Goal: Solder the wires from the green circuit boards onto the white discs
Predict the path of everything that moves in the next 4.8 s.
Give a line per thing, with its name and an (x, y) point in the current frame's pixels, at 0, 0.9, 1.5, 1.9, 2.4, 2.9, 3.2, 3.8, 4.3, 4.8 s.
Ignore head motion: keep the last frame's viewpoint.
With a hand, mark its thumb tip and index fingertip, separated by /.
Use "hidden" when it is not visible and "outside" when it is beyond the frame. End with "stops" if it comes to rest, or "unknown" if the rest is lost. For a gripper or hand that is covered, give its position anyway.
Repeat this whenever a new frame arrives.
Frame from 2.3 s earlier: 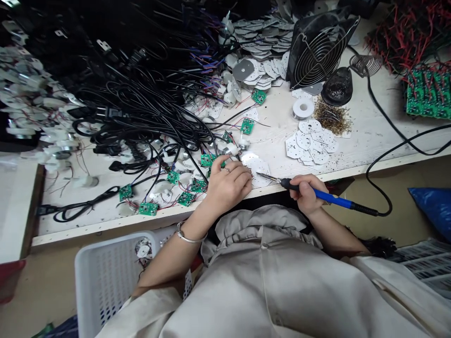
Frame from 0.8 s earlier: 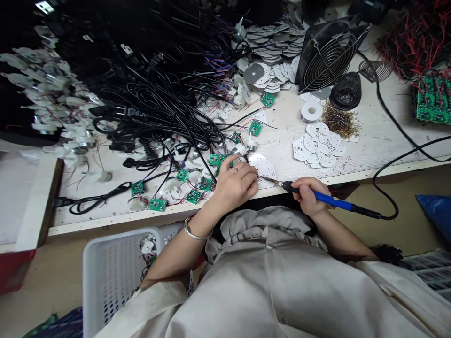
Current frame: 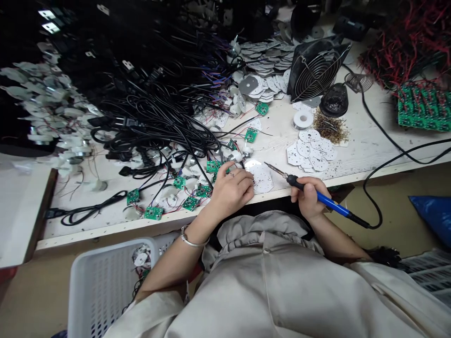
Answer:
blue soldering iron: (319, 196) (313, 173) (309, 177) (306, 179) (292, 178) (297, 184) (290, 182) (285, 167) (302, 174) (305, 183)
green circuit board with wires: (251, 135) (251, 135) (240, 160) (233, 175) (225, 194) hidden hidden hidden (230, 191) (230, 191)
white LED disc: hidden hidden hidden (280, 167) (283, 170) (280, 176) (270, 175) (260, 159) (279, 166) (281, 174)
left hand: (251, 183)/(253, 187) (251, 150)/(249, 151) (253, 138)/(258, 134) (245, 142)/(250, 140) (248, 158)/(255, 154) (259, 170)/(258, 161) (266, 177)/(263, 167) (254, 166)/(251, 171) (243, 171)/(249, 160) (243, 176)/(253, 168)
right hand: (307, 183)/(297, 180) (302, 164)/(299, 153) unknown

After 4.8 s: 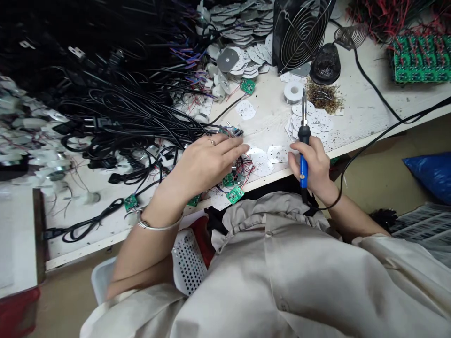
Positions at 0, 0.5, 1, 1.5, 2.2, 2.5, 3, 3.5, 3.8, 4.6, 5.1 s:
blue soldering iron: (304, 160) (289, 155) (269, 171) (293, 164) (291, 170) (319, 168) (305, 173) (304, 174) (307, 176) (281, 178) (285, 176)
white LED disc: (278, 155) (273, 150) (256, 163) (262, 162) (259, 163) stops
left hand: (239, 162)/(248, 152) (243, 158)/(247, 160) (238, 150)/(242, 152) (244, 156)/(245, 160) (248, 165)/(249, 169) stops
right hand: (290, 155)/(287, 146) (281, 158)/(274, 147) (255, 168)/(257, 154) (278, 161)/(273, 153) (279, 169)/(272, 154) (305, 158)/(297, 163) (289, 165)/(284, 171) (289, 168)/(282, 171) (291, 169)/(282, 172) (270, 173)/(264, 164) (271, 175)/(267, 159)

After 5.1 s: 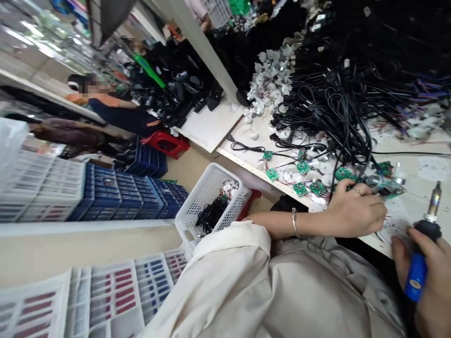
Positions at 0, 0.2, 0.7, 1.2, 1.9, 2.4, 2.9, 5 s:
blue soldering iron: (419, 265) (418, 260) (416, 248) outside outside outside outside (408, 244)
left hand: (384, 212)/(374, 212) (385, 212)/(376, 210) (381, 210)/(377, 213) (380, 209)/(376, 213) (380, 209)/(375, 214) (381, 209)/(377, 215) (380, 209)/(377, 215) (263, 123)/(261, 124)

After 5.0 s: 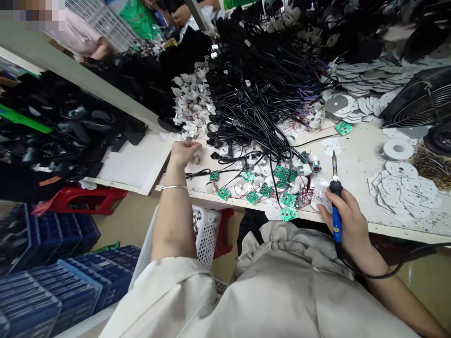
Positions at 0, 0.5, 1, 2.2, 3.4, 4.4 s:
blue soldering iron: (336, 212) (343, 215) (339, 213) (343, 210) (404, 224) outside
left hand: (202, 147)/(200, 148) (203, 144)/(200, 141) (214, 146)/(214, 149) (319, 188)/(324, 189) (314, 187)/(316, 186) (323, 193)/(326, 196)
right hand: (320, 205)/(326, 191) (328, 208)/(333, 194) (325, 204)/(328, 194) (332, 202)/(334, 186) (388, 207)/(390, 194) outside

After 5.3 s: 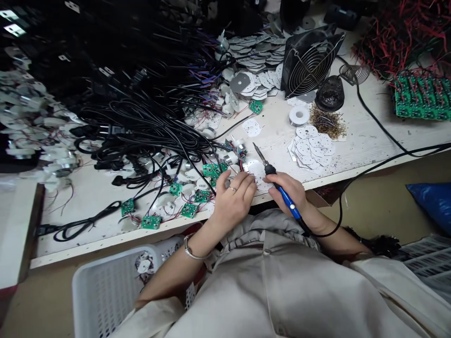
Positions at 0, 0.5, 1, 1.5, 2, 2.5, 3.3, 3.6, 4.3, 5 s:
blue soldering iron: (284, 193) (323, 190) (318, 190) (317, 189) (319, 192) (284, 191) (317, 181) (318, 182) (318, 183) (338, 186)
right hand: (271, 190)/(266, 179) (308, 179)/(294, 179) (304, 178)/(289, 184) (303, 178)/(288, 184) (302, 180)/(292, 174) (271, 188)/(267, 177) (304, 168)/(290, 176) (304, 170)/(291, 178) (301, 173)/(287, 179) (328, 169)/(313, 169)

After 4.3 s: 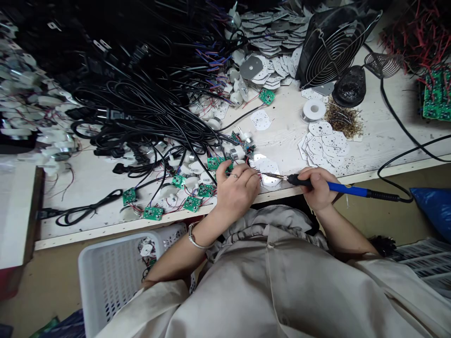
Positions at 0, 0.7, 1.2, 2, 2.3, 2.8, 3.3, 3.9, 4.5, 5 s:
blue soldering iron: (330, 186) (354, 191) (353, 161) (343, 152) (349, 153) (303, 184) (288, 191) (286, 194) (294, 194) (333, 202)
green circuit board with wires: (266, 96) (266, 96) (266, 96) (266, 96) (271, 100) (254, 181) hidden hidden hidden hidden
white LED disc: hidden hidden hidden hidden hidden (287, 166) (271, 174) (267, 177) stops
left hand: (258, 177)/(259, 179) (258, 177)/(259, 179) (260, 177)/(261, 178) (256, 113)/(254, 115) (265, 103)/(266, 105) (258, 190)/(256, 179) (259, 190)/(260, 190) (259, 193)/(264, 194) (258, 182)/(261, 185) (256, 185)/(257, 189)
right hand: (313, 174)/(297, 178) (345, 173)/(326, 170) (337, 152)/(348, 136) (328, 147)/(340, 127) (333, 148)/(347, 129) (285, 174)/(294, 164) (269, 185)/(274, 172) (277, 186)/(269, 177) (277, 187)/(276, 175) (319, 191)/(302, 189)

